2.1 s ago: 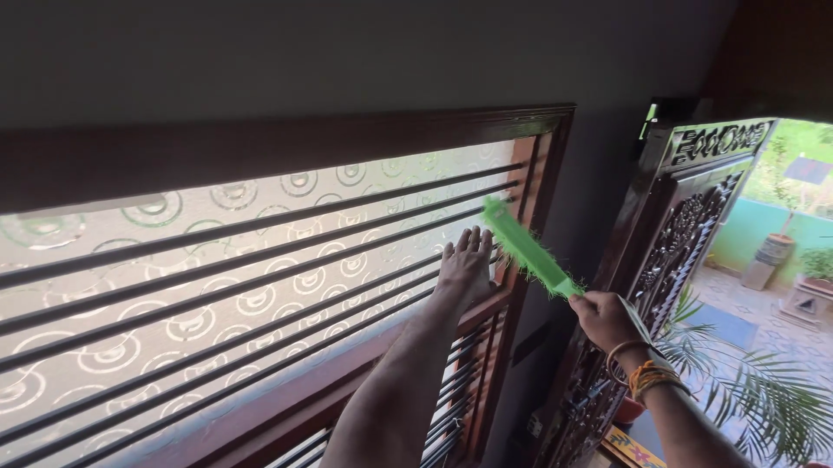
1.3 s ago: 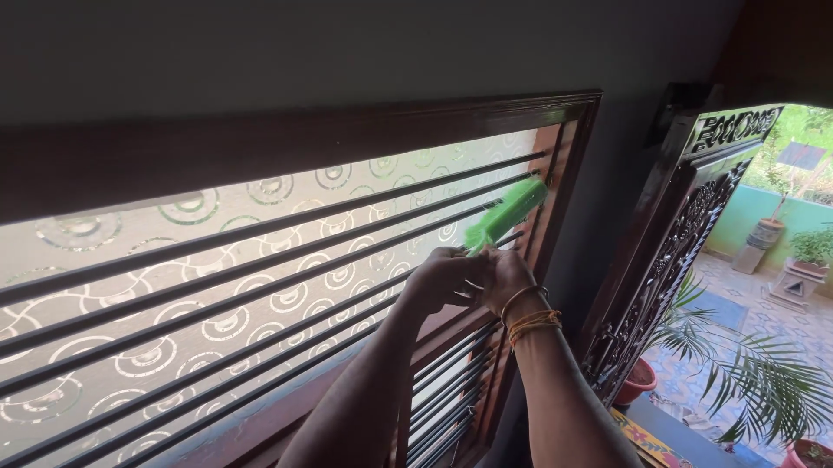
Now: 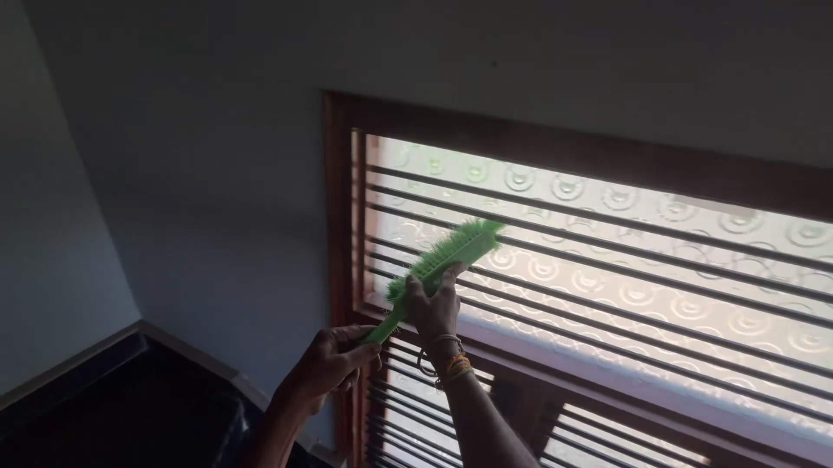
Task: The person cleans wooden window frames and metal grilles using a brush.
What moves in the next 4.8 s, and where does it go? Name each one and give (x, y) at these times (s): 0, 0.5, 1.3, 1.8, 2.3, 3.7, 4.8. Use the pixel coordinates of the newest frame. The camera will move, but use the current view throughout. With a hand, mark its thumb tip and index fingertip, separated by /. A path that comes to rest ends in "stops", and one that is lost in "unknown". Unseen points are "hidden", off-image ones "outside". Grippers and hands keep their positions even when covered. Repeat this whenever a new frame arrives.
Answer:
green hand brush: (432, 270) (359, 325) (405, 261) (449, 268) (584, 311) outside outside
left hand: (376, 350)/(385, 336) (354, 419)/(366, 405) (394, 273)/(396, 247) (431, 277)/(413, 248) (568, 320)/(556, 282) outside outside
right hand: (413, 276)/(459, 259) (345, 345)/(369, 295) (437, 302)/(422, 266) (502, 293)/(475, 270) (671, 351)/(638, 319) unknown

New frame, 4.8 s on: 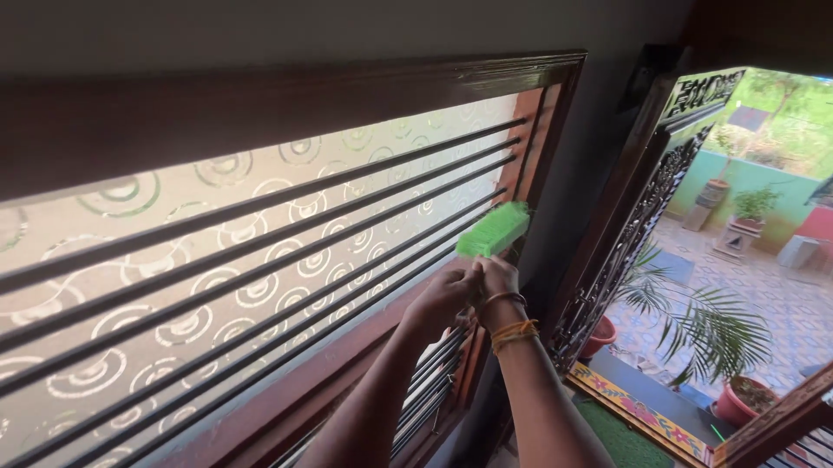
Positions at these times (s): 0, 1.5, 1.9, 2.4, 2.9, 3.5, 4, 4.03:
green hand brush: (487, 239) (270, 315) outside outside outside outside outside outside
left hand: (475, 265)/(486, 290) (181, 392)/(206, 399) outside unknown
right hand: (482, 259)/(477, 261) (233, 339)/(241, 347) outside unknown

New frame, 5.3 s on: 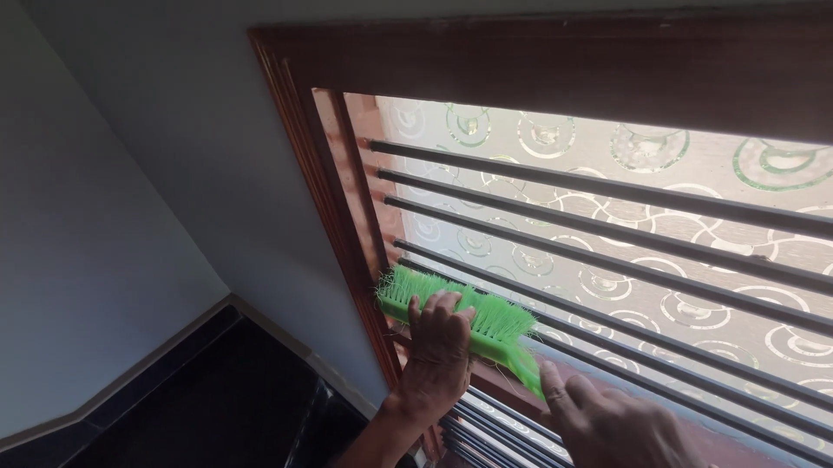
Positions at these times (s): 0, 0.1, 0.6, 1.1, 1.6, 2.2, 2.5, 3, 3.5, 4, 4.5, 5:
green hand brush: (475, 331) (476, 334) (519, 362) (483, 329) (487, 329) (485, 322) (535, 371) (495, 349) (515, 424) (449, 398) (485, 414) (549, 430)
left hand: (477, 345)/(472, 309) (472, 345)/(474, 313) (520, 379)/(517, 326) (463, 331)/(434, 278) (467, 322)/(459, 274) (474, 328)/(457, 274) (512, 395)/(489, 321) (481, 342)/(475, 291) (488, 402)/(475, 350) (412, 382)/(397, 323) (454, 391)/(431, 330) (523, 411)/(504, 349)
right hand: (562, 405)/(552, 359) (551, 406)/(541, 360) (615, 453)/(602, 404) (556, 421)/(563, 398) (566, 378)/(586, 408) (558, 390)/(592, 425) outside (570, 438)/(564, 443) outside outside outside outside

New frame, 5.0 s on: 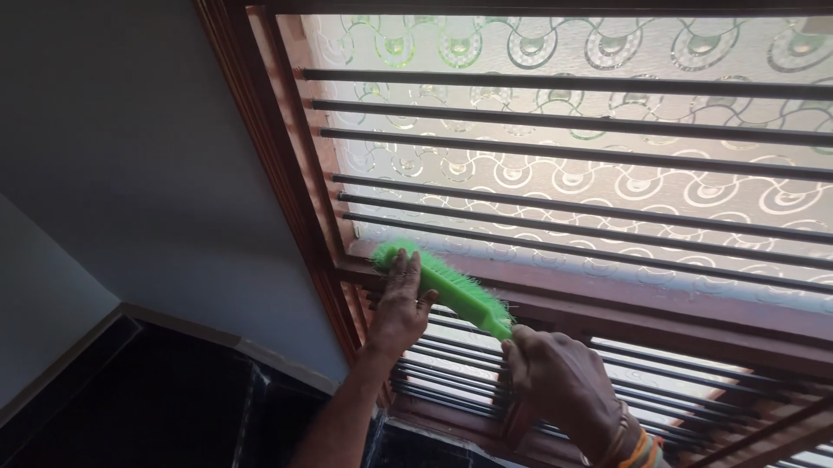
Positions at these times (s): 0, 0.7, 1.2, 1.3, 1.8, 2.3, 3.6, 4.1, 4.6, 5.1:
green hand brush: (453, 291) (576, 328) (658, 368) (691, 373) (615, 319) (814, 370) outside outside outside outside
left hand: (436, 292)/(414, 252) (559, 326)/(539, 278) (622, 368)/(600, 303) (627, 373)/(604, 302) (595, 313)/(565, 262) (806, 370)/(752, 303) outside outside outside outside
right hand: (504, 345)/(516, 352) (644, 418)/(650, 412) outside outside (694, 402)/(692, 393) outside outside outside outside outside

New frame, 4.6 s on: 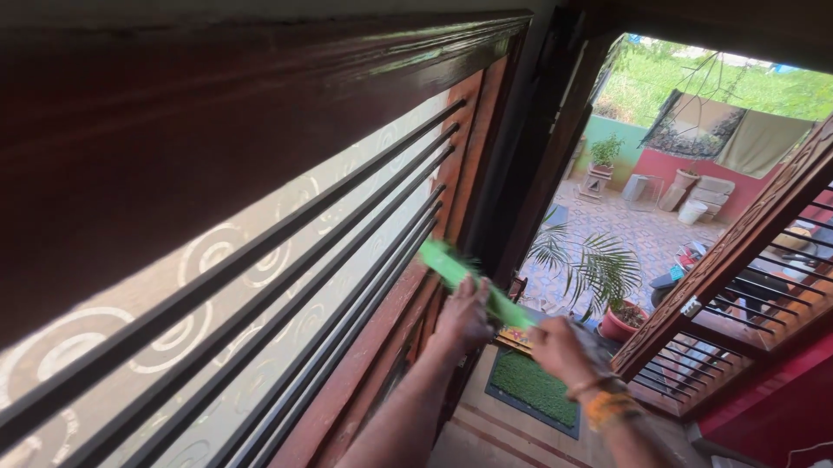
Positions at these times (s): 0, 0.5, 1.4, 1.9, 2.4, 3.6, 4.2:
green hand brush: (482, 289) (457, 298) (453, 286) (475, 296) (467, 272) (408, 318) outside
left hand: (494, 327)/(487, 278) (472, 335)/(461, 277) (474, 326)/(461, 276) (468, 335)/(456, 282) (441, 320)/(470, 265) (415, 334)/(421, 301) outside
right hand: (537, 333)/(545, 338) (506, 338)/(513, 363) (508, 312)/(514, 336) (532, 324)/(535, 347) (495, 327)/(494, 337) (450, 344)/(458, 365) outside

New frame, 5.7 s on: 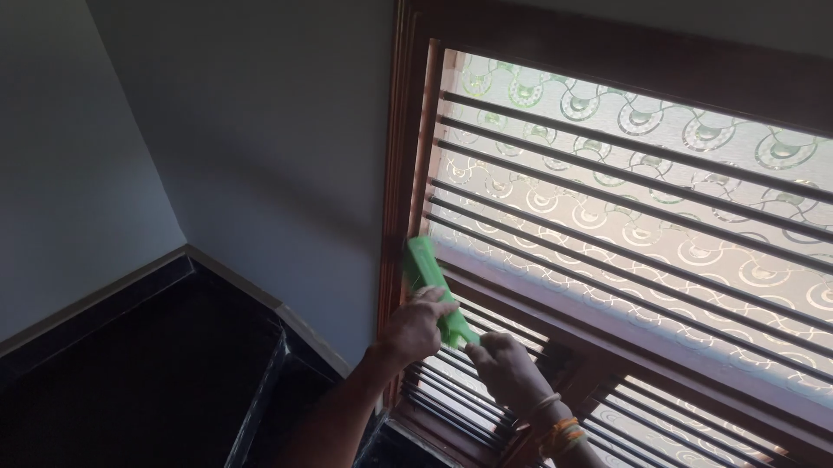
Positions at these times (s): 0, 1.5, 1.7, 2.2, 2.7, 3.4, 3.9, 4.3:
green hand brush: (439, 294) (507, 270) (565, 285) outside outside outside outside outside
left hand: (435, 324)/(454, 304) (510, 288)/(474, 243) (572, 306)/(539, 257) (832, 442)/(795, 356) outside outside outside outside
right hand: (471, 347)/(479, 368) (566, 329)/(572, 317) (641, 356)/(644, 335) outside outside outside outside outside

